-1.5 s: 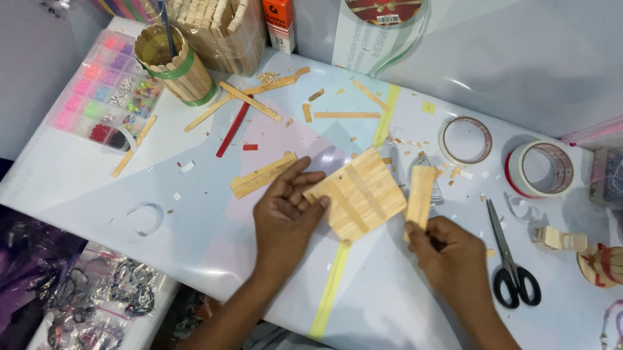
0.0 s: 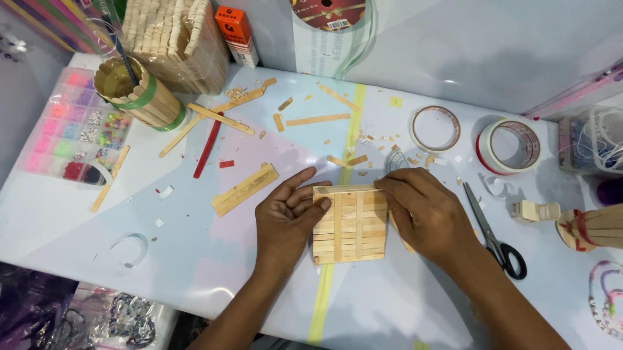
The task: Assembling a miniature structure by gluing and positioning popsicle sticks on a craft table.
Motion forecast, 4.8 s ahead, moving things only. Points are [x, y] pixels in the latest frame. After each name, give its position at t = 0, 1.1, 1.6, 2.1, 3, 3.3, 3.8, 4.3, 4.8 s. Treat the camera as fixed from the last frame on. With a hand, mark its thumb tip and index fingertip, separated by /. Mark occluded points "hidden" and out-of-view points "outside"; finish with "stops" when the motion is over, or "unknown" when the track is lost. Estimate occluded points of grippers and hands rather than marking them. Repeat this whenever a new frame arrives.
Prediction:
left hand: [330, 203]/[315, 171] [326, 203]/[325, 185] [328, 202]/[325, 183] [324, 200]/[323, 183] [324, 201]/[321, 180] stops
right hand: [384, 188]/[375, 185] [402, 198]/[384, 187] [391, 196]/[380, 187] [399, 193]/[382, 185] stops

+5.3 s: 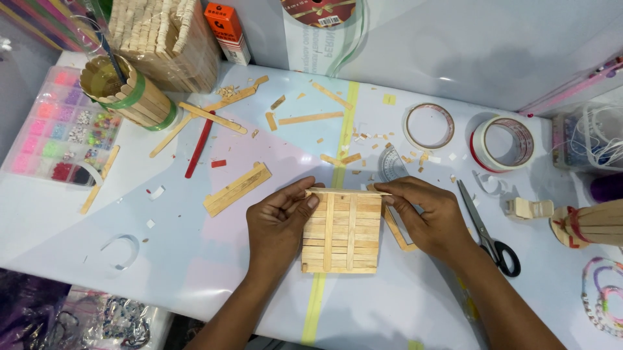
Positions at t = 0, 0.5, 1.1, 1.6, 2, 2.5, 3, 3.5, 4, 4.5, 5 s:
square popsicle-stick panel: [342, 233] [342, 233] [342, 232] [342, 233] [342, 233] [342, 234] [342, 235] [344, 235] [343, 233] [325, 233] [300, 277]
narrow popsicle-stick wall piece: [349, 192] [349, 191] [348, 192] [348, 193] [348, 193] [349, 193] [350, 194] [351, 195] [352, 194] [381, 162] [280, 183]
left hand: [316, 199]/[312, 179] [317, 199]/[312, 179] [317, 199]/[314, 180] [317, 200]/[314, 180] [317, 200]/[314, 180] [318, 201]/[315, 181] [318, 199]/[314, 181] [321, 201]/[316, 182] [320, 200]/[315, 180] [297, 201]/[292, 174] [286, 233]/[291, 215]
right hand: [391, 192]/[375, 185] [390, 193]/[373, 186] [387, 194]/[371, 186] [385, 195]/[372, 185] [386, 196]/[371, 187] [386, 195]/[372, 187] [391, 197]/[374, 185] [385, 206]/[377, 185] [385, 199]/[374, 188] [409, 186]/[404, 180] [312, 177]/[307, 166]

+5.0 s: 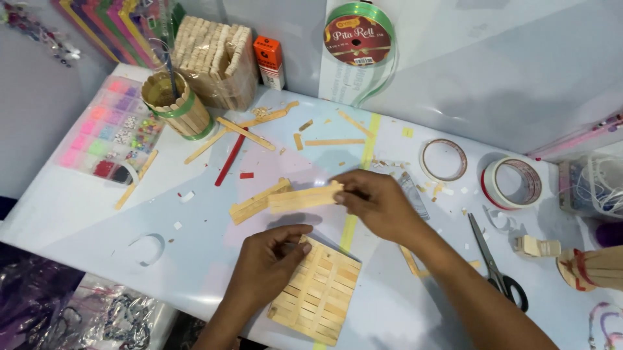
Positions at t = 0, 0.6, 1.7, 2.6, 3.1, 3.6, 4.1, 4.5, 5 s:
square popsicle-stick panel: [315, 291] [323, 279] stops
narrow popsicle-stick wall piece: [306, 198] [267, 184] [259, 200] [263, 203] [282, 243] [288, 255] stops
left hand: [308, 246]/[313, 230] [304, 227]/[299, 214] [237, 224]/[223, 210] [234, 223]/[225, 209] [222, 225]/[219, 208] [227, 227]/[224, 210] [287, 274]/[281, 250] [287, 268]/[287, 255] [286, 268]/[286, 257]
right hand: [337, 195]/[331, 186] [298, 175]/[296, 172] [296, 193]/[285, 178] [303, 191]/[297, 184] [310, 218]/[306, 218] [311, 221]/[306, 224] [312, 222]/[307, 225] [345, 183]/[340, 182] [289, 200]/[281, 188]

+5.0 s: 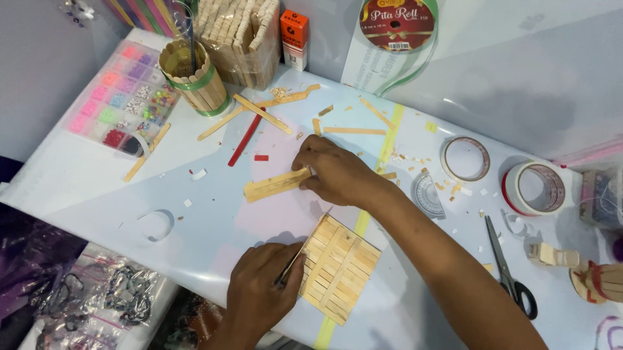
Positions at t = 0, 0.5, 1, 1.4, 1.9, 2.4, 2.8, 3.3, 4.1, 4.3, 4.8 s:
narrow popsicle-stick wall piece: [277, 185] [354, 206] [360, 232] [361, 231] [362, 232] [363, 231] [364, 232] [358, 235] stops
left hand: [300, 256]/[301, 245] [301, 256]/[303, 245] [302, 256]/[302, 244] [301, 255]/[303, 244] [301, 254]/[305, 243] [301, 255]/[303, 244] [304, 256]/[306, 243] [311, 259]/[310, 247] [300, 252]/[303, 251] [301, 253]/[298, 259] [303, 252]/[300, 257]
right hand: [305, 187]/[297, 173] [382, 224]/[385, 227] [381, 253]/[381, 251] [381, 252]/[380, 249] [376, 252]/[371, 241] stops

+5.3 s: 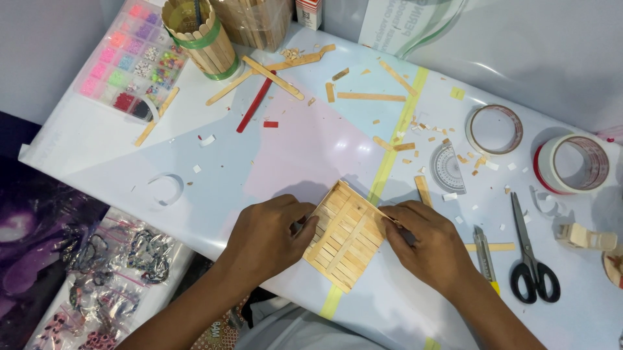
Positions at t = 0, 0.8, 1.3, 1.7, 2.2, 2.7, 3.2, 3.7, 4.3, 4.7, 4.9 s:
left hand: [310, 218]/[303, 229] [308, 211]/[305, 218] [311, 211]/[308, 215] [311, 208]/[312, 211] [311, 211]/[312, 214] [310, 210]/[312, 214] [308, 211]/[302, 222] [309, 209]/[296, 228] [312, 208]/[300, 225] [308, 209]/[295, 228] [307, 209]/[296, 228]

